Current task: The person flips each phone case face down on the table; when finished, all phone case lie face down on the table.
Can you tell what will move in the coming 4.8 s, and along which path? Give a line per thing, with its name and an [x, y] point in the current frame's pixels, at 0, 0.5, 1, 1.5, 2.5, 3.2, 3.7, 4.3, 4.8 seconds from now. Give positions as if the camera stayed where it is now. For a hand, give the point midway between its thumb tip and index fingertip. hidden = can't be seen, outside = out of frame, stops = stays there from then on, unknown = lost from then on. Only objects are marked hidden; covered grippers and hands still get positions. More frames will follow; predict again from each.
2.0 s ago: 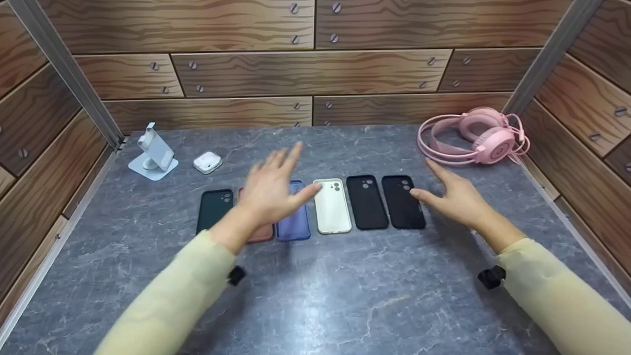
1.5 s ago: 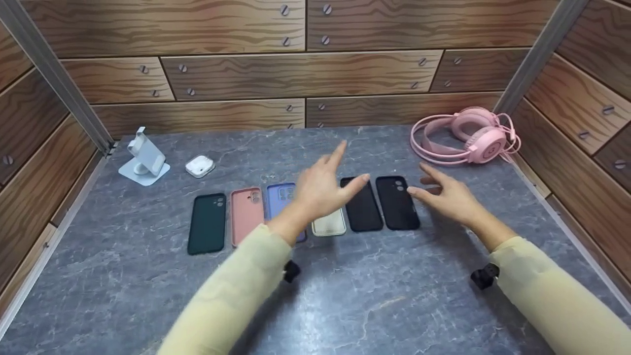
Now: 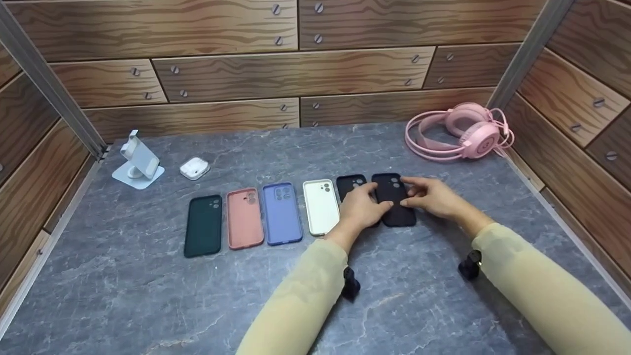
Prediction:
left hand: [390, 196] [389, 200] [385, 200] [386, 200] [388, 196] [393, 192] [398, 190] [404, 192] [407, 194]
right hand: [407, 195] [407, 197] [407, 196] [407, 196] [407, 196] [406, 194] [410, 190] [405, 182] [404, 184]

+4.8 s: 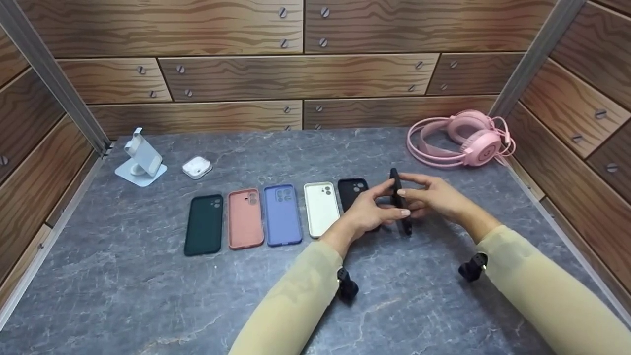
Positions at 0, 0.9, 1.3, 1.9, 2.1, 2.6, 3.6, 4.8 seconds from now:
left hand: [408, 199] [410, 198] [407, 197] [396, 196] [395, 197] [396, 199] [394, 201] [396, 205]
right hand: [405, 189] [410, 186] [412, 185] [418, 185] [420, 186] [421, 191] [417, 194] [416, 197]

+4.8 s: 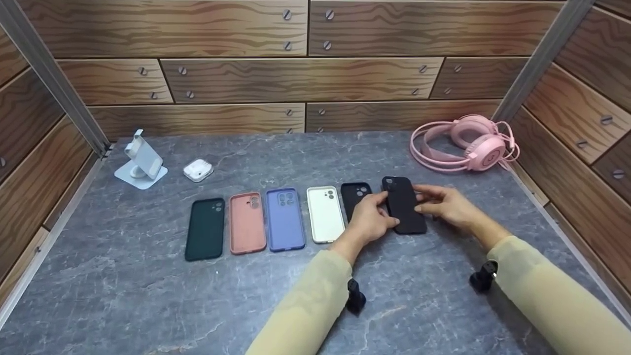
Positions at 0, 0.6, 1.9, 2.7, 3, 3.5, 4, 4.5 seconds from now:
left hand: [399, 210] [399, 210] [400, 211] [398, 196] [370, 190] [356, 197] [358, 204] [358, 206]
right hand: [420, 202] [420, 202] [420, 204] [417, 198] [404, 196] [381, 201] [380, 207] [380, 208]

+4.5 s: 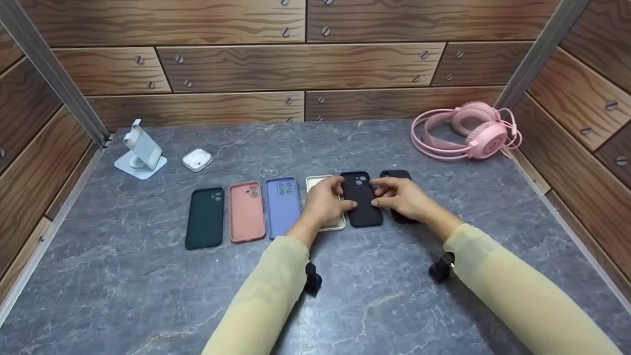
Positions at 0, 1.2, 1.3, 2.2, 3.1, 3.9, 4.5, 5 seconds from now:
left hand: [358, 195] [355, 197] [354, 197] [354, 193] [358, 189] [361, 189] [364, 188] [371, 188]
right hand: [379, 197] [379, 197] [379, 197] [378, 198] [378, 198] [378, 199] [378, 195] [380, 179]

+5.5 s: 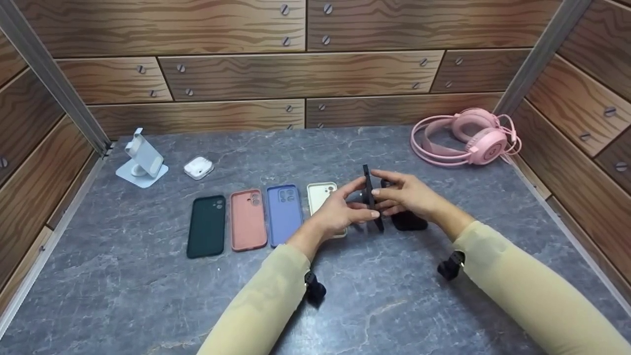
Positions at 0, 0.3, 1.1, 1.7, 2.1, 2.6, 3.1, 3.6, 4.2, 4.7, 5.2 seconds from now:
left hand: [381, 199] [383, 200] [384, 203] [387, 203] [388, 201] [382, 195] [378, 190] [371, 190] [367, 193] stops
right hand: [380, 187] [381, 189] [384, 188] [385, 188] [388, 188] [391, 181] [392, 178] [393, 184] [391, 189] [390, 193] [389, 196]

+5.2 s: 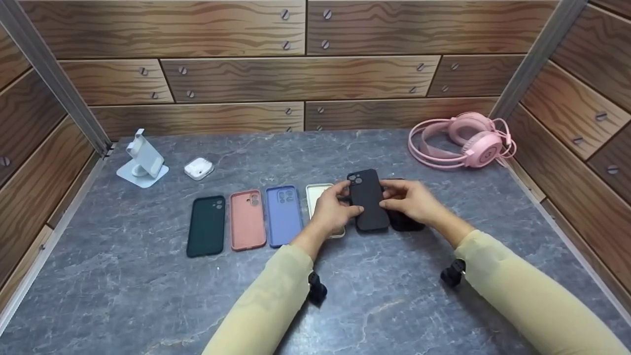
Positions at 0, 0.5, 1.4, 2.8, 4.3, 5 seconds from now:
left hand: [364, 199] [364, 200] [363, 201] [363, 203] [327, 194] [318, 203]
right hand: [386, 197] [386, 201] [385, 202] [382, 206] [382, 206] [352, 201]

